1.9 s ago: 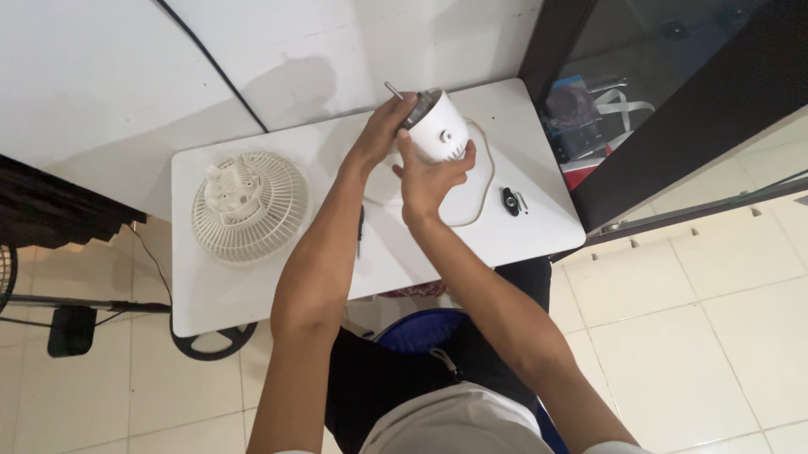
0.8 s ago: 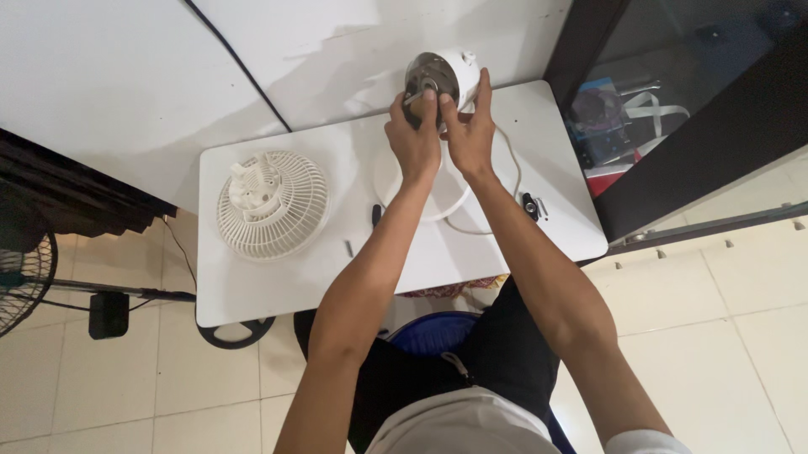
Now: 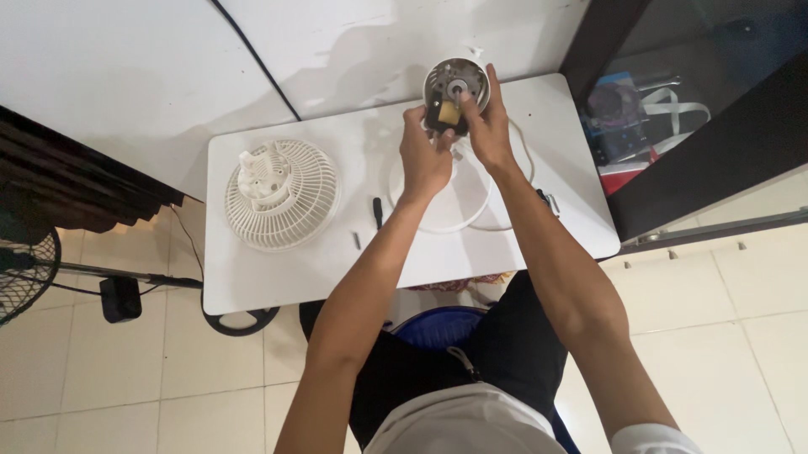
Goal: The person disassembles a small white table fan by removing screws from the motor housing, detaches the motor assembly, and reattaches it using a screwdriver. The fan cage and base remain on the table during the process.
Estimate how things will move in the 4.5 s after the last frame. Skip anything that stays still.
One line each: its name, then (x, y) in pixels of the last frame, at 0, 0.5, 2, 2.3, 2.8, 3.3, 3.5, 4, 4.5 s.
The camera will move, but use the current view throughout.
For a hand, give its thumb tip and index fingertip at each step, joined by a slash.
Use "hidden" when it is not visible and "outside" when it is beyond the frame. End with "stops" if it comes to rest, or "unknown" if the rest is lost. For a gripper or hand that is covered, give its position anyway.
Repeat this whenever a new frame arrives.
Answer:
white fan motor head on its stand: (454, 96) (457, 93) (449, 100) stops
left hand: (451, 130)/(429, 105) (443, 131)/(435, 100) (432, 128)/(425, 117) (437, 107)/(412, 75) (435, 112)/(407, 86) (433, 116)/(408, 91) (435, 121)/(407, 94) (432, 126)/(411, 103) (426, 151)/(403, 126)
right hand: (466, 97)/(490, 68) (462, 96)/(495, 65) (453, 110)/(480, 74) (452, 114)/(480, 79) (452, 116)/(470, 77) (447, 117)/(470, 78) (448, 116)/(471, 83) (449, 122)/(473, 90) (453, 156)/(484, 124)

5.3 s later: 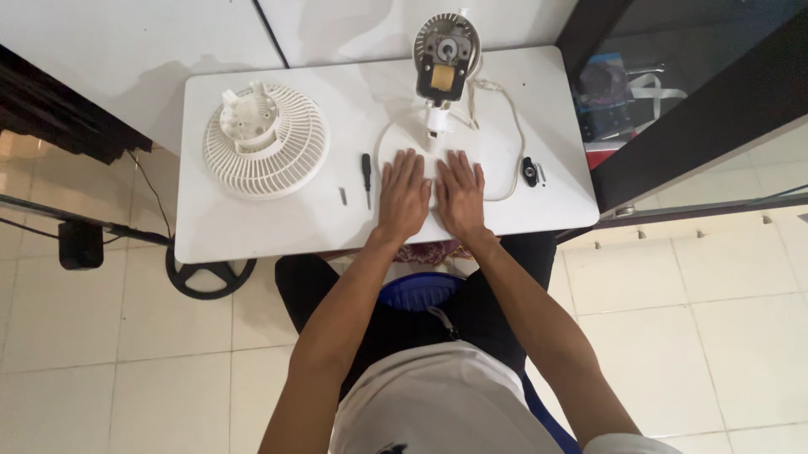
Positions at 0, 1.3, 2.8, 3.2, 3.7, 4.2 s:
small black motor bracket: (529, 172) (536, 165) (439, 170) (423, 171) stops
left hand: (426, 181)/(418, 158) (521, 164)/(544, 137) (425, 167)/(427, 166) (409, 165)/(410, 170) (408, 166)/(415, 168) (416, 180)/(413, 165)
right hand: (440, 182)/(441, 162) (529, 177)/(546, 163) (454, 172)/(452, 161) (438, 174)/(437, 166) stops

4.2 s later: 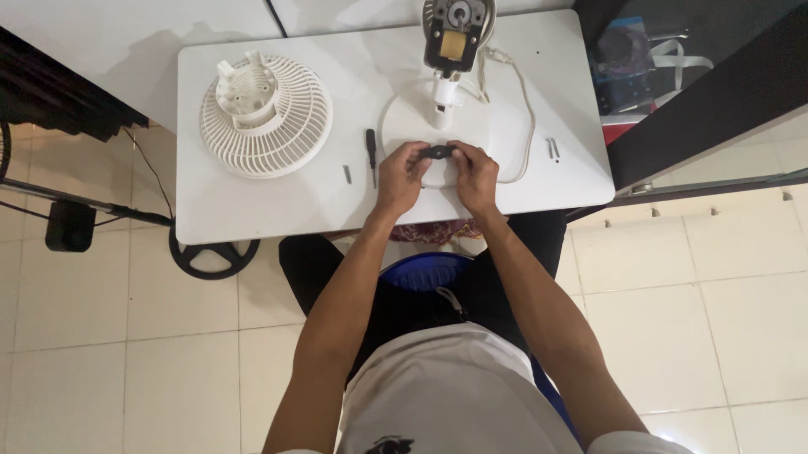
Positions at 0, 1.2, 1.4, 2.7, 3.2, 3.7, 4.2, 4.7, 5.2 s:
small black motor bracket: (437, 151) (435, 145) (438, 147) (464, 35) (463, 30) stops
left hand: (430, 160)/(427, 143) (426, 153)/(426, 145) (429, 155)/(428, 140) (443, 34)/(443, 22) (445, 26)/(443, 17) (447, 25)/(443, 15) (442, 30)/(436, 10) (437, 26)/(432, 20) (439, 20)/outside
right hand: (456, 151)/(453, 141) (457, 146)/(454, 151) (456, 144)/(453, 144) (481, 43)/(486, 31) (482, 37)/(485, 27) (482, 37)/(485, 32) (479, 35)/(486, 30) (479, 33)/(500, 21) (480, 30)/outside

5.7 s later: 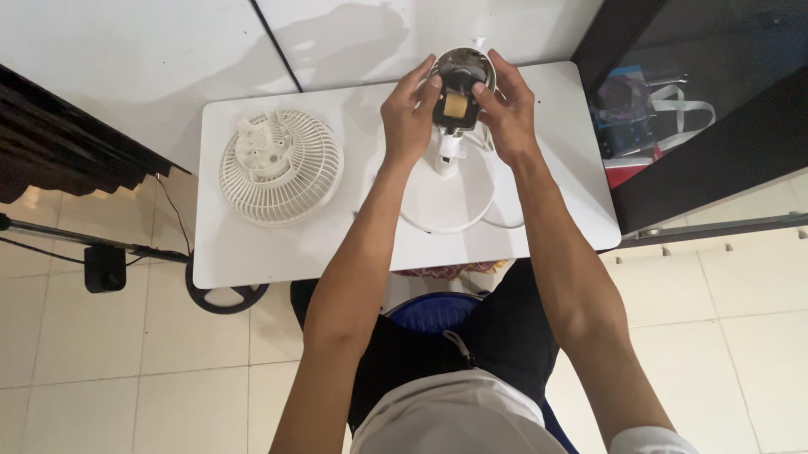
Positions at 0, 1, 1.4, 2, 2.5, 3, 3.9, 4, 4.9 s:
left hand: (436, 79)/(431, 56) (437, 76)/(431, 56) (437, 77)/(431, 56) (436, 81)/(430, 55) (429, 93)/(425, 68) (420, 163)/(422, 147) (460, 159)/(442, 135) (460, 159)/(442, 136) (534, 192)/(538, 184)
right hand: (475, 86)/(489, 53) (480, 88)/(493, 53) (484, 84)/(492, 54) (484, 85)/(495, 54) (492, 88)/(512, 57) (475, 170)/(484, 152) (459, 185)/(469, 167) (459, 185)/(469, 167) (552, 192)/(559, 187)

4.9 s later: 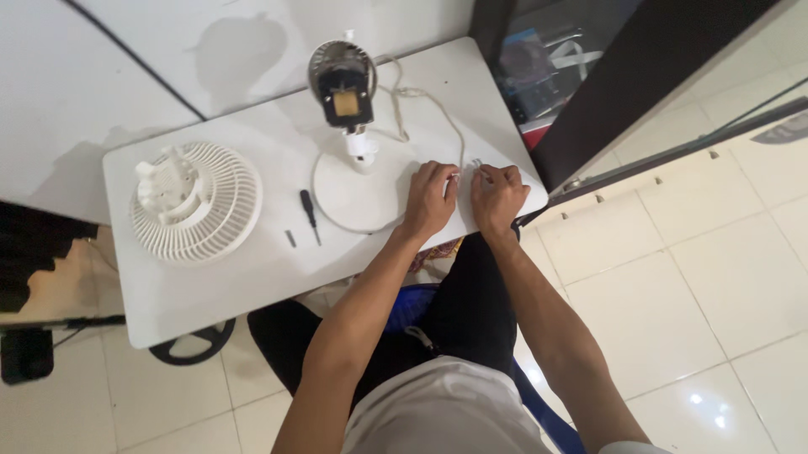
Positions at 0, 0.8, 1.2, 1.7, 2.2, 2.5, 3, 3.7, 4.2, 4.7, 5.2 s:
long silver screw: (475, 165) (475, 165) (471, 163) (472, 167) (473, 170) (475, 172) (463, 182) (349, 177) (297, 133) (306, 112) (308, 103)
left hand: (455, 181)/(456, 172) (464, 164)/(469, 152) (464, 168)/(469, 155) (463, 169)/(466, 166) (465, 173)/(468, 168) (457, 182)/(464, 171) (460, 186)/(460, 180) (349, 181)/(353, 174) (299, 134)/(300, 124) (308, 112)/(308, 102) (311, 106)/(311, 97)
right hand: (476, 175)/(481, 169) (479, 171)/(482, 169) (477, 171)/(481, 170) (476, 175)/(478, 173) (477, 180)/(479, 173) (479, 181)/(478, 175) (474, 187)/(471, 181) (362, 172)/(356, 164) (360, 86)/(365, 41) (348, 94)/(348, 49) (350, 92)/(348, 48)

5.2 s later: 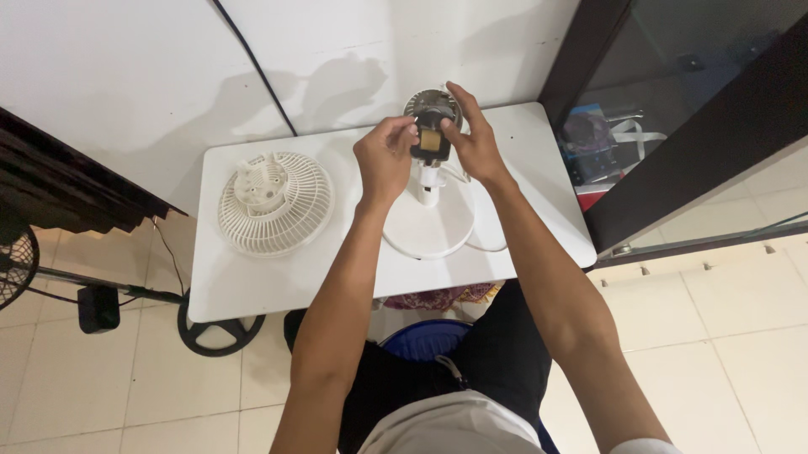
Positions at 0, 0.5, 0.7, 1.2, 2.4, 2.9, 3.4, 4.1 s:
left hand: (412, 128)/(413, 121) (414, 127)/(415, 118) (416, 126)/(416, 117) (416, 121)/(413, 116) (413, 118)/(411, 110) (413, 122)/(405, 98) stops
right hand: (444, 123)/(450, 87) (443, 128)/(438, 100) stops

